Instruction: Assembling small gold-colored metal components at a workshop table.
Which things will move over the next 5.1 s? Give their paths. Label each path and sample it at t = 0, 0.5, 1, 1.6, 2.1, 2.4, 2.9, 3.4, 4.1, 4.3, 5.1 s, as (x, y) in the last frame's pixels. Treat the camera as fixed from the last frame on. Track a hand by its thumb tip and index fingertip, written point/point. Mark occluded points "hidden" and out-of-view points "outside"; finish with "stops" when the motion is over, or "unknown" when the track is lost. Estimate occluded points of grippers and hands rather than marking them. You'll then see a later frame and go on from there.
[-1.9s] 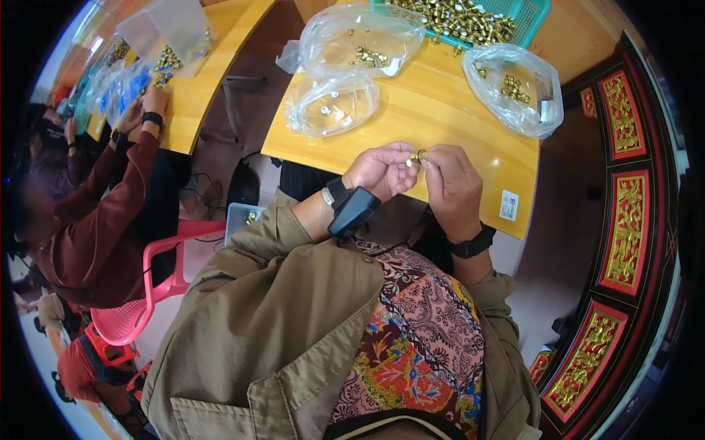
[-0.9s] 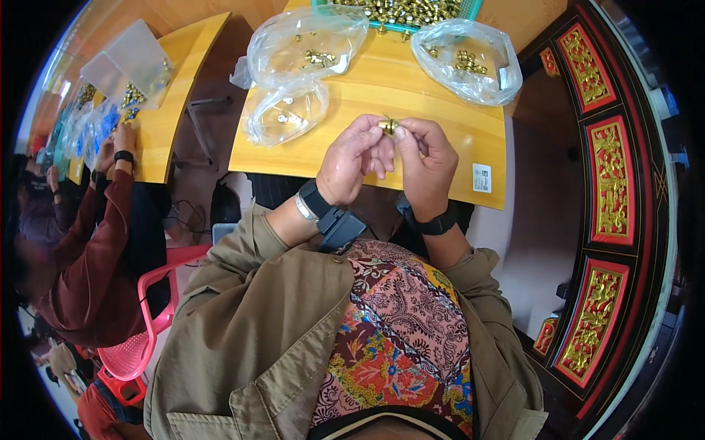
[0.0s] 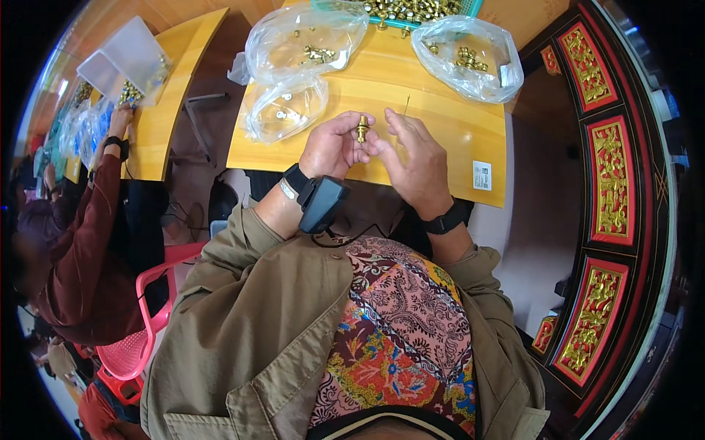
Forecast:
brass valve fitting: (361, 129) (370, 137) (378, 143) (378, 142) (376, 143) (355, 143) (316, 143) (271, 173) (338, 65) (353, 50) hidden
thin metal needle tool: (407, 106) (391, 110) (393, 116) (409, 112) (412, 113) (404, 106) (391, 93) hidden hidden hidden hidden
left hand: (355, 115)/(373, 123) (365, 122)/(381, 132) (368, 128)/(384, 138) (372, 131)/(386, 141) (378, 127)/(387, 137) (397, 143)/(394, 135) (317, 127)/(326, 140) (265, 156)/(280, 168) (329, 60)/(340, 66) (349, 36)/(363, 42) (384, 64)/(395, 70)
right hand: (390, 139)/(393, 112) (371, 155)/(378, 123) (374, 153)/(380, 127) (385, 152)/(392, 123) (387, 140)/(390, 123) (409, 126)/(391, 123) (395, 108)/(386, 102) (315, 27)/(313, 21) (339, 22)/(342, 32) (358, 37)/(360, 43) outside

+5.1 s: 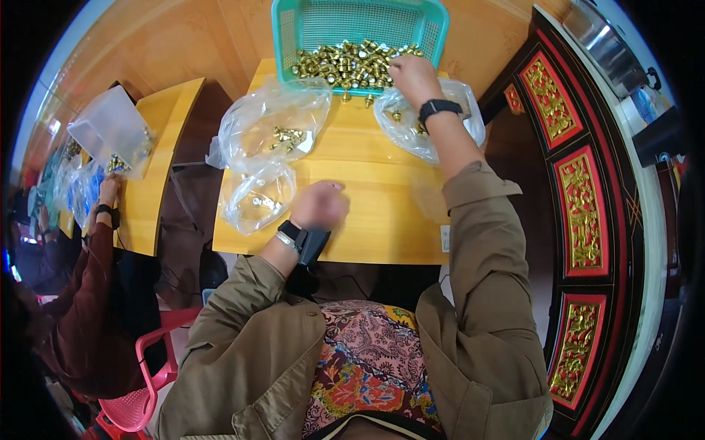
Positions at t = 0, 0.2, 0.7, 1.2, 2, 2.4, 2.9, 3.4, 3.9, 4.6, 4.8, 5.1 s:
brass valve fitting: (346, 97) (346, 97) (344, 87) (356, 190) (299, 220) (309, 234) (319, 250) (338, 223) (335, 220) (332, 217) (329, 220) hidden
thin metal needle tool: hidden hidden hidden hidden hidden hidden hidden (320, 251) (326, 239) (326, 236) (321, 240) hidden
left hand: (328, 184)/(338, 188) (321, 179)/(332, 184) (313, 184)/(323, 187) (328, 227)/(344, 215) (257, 201)/(269, 201) (262, 249)/(276, 249) (278, 289)/(290, 289) (299, 257)/(317, 259) (316, 243)/(332, 256) (314, 240)/(327, 258) (315, 242)/(325, 258) (342, 248)/(333, 243)
right hand: (393, 69)/(395, 71) (344, 76)/(351, 75) (327, 84)/(329, 84) (358, 226)/(355, 221) (319, 89)/(321, 93) (310, 133)/(314, 133) (249, 238)/(248, 233) (319, 284)/(313, 267) (323, 273)/(320, 253) (321, 266)/(321, 249) (325, 259)/(321, 248) (348, 234)/(333, 234)

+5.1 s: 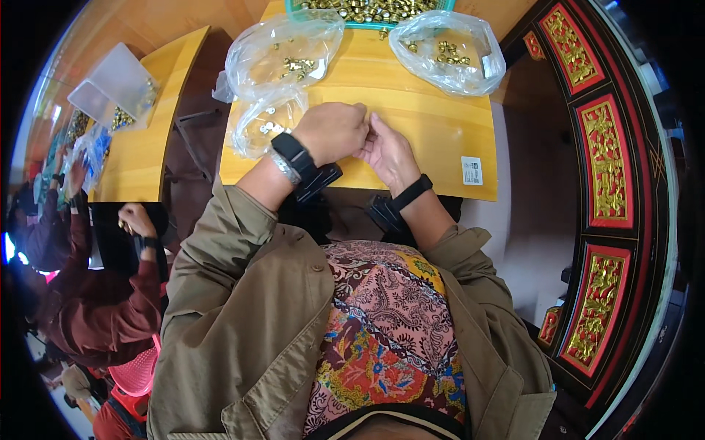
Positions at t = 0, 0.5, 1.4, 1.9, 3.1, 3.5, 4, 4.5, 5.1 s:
brass valve fitting: hidden hidden hidden (354, 99) (288, 148) (328, 128) hidden hidden hidden
left hand: (366, 127)/(355, 126) (381, 126)/(374, 115) (390, 129)/(392, 118) (352, 107)/(348, 101) (282, 148)/(293, 149) (318, 134)/(329, 127) (317, 150)/(329, 150) (305, 97)/(322, 100) (334, 100)/(339, 105)
right hand: (371, 118)/(354, 120) (388, 112)/(373, 110) (398, 112)/(384, 106) (404, 107)/(387, 110) (276, 130)/(277, 122) (337, 122)/(338, 115) outside/(428, 3) (335, 15)/(343, 28) (344, 81)/(349, 93)

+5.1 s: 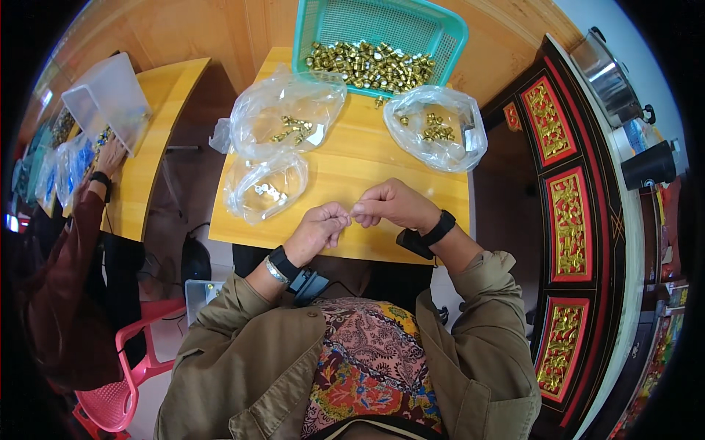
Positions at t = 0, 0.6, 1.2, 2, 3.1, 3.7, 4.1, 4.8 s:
brass valve fitting: (379, 101) hidden hidden (338, 215) (337, 233) stops
thin metal needle tool: hidden hidden hidden (373, 250) (379, 289) (371, 284) stops
left hand: (343, 218)/(346, 223) (319, 209)/(327, 211) (310, 213)/(319, 216) (353, 263)/(363, 252) (346, 274)/(362, 269) stops
right hand: (358, 208)/(359, 217) (366, 98)/(361, 97) (360, 90)/(366, 92) (363, 274)/(365, 263) (382, 289)/(382, 289) (383, 287)/(383, 288) (379, 283)/(381, 282) (381, 283)/(383, 282)

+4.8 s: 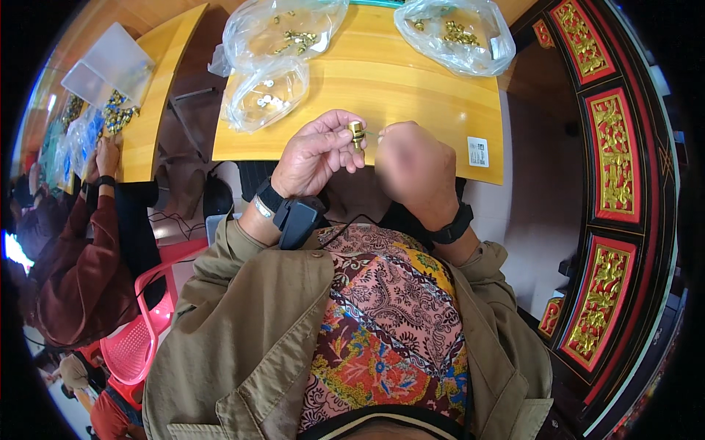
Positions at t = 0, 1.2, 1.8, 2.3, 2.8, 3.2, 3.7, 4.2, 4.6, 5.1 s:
brass valve fitting: (357, 134) (352, 136) (269, 94) (251, 92) (332, 111) (342, 124) (335, 127) (348, 121) (364, 111) (372, 115)
thin metal needle tool: (371, 133) (365, 135) (348, 137) (349, 136) hidden hidden hidden hidden (383, 99) (373, 103)
small white disc: hidden (349, 122) (259, 86) hidden hidden hidden hidden hidden hidden hidden
left hand: (345, 130)/(360, 123) (345, 132)/(353, 121) (256, 91)/(262, 86) (240, 90)/(251, 87) (316, 97)/(338, 100) (334, 104)/(357, 114) (328, 113)/(351, 121) (342, 109)/(362, 120) (356, 112)/(361, 121) (366, 120)/(364, 108)
right hand: (388, 140)/(391, 137) (380, 139)/(380, 135) (363, 142)/(365, 140) (366, 142)/(368, 141) (341, 128)/(352, 100) (344, 140)/(347, 107) (339, 142)/(342, 114) (352, 133)/(356, 114) (376, 110)/(365, 116) (380, 108)/(370, 119)

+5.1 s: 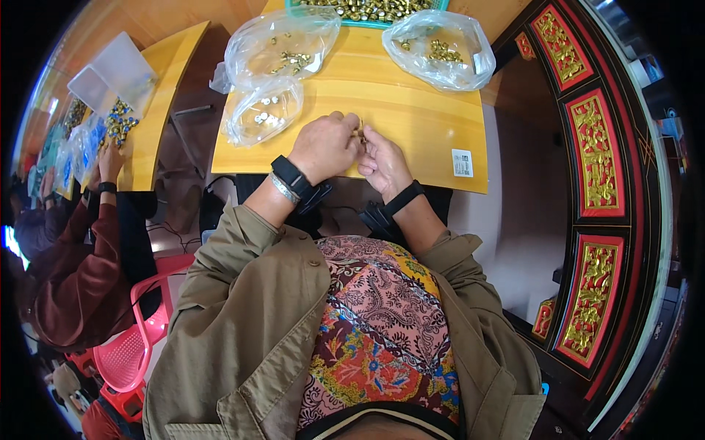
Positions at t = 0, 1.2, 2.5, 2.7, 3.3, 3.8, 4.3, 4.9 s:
brass valve fitting: (360, 133) (288, 127) hidden hidden hidden hidden hidden hidden
brass valve fitting: hidden hidden hidden hidden hidden hidden (338, 118) (360, 136)
left hand: (355, 138)/(353, 127) (284, 116)/(299, 116) (286, 68)/(299, 75) (284, 70)/(297, 76) (290, 71)/(303, 78) (287, 77)/(301, 84) (321, 109)/(342, 111) (345, 131)/(362, 127)
right hand: (368, 127)/(358, 137) (286, 71)/(288, 73) outside outside outside outside (336, 126)/(329, 108) (365, 148)/(371, 139)

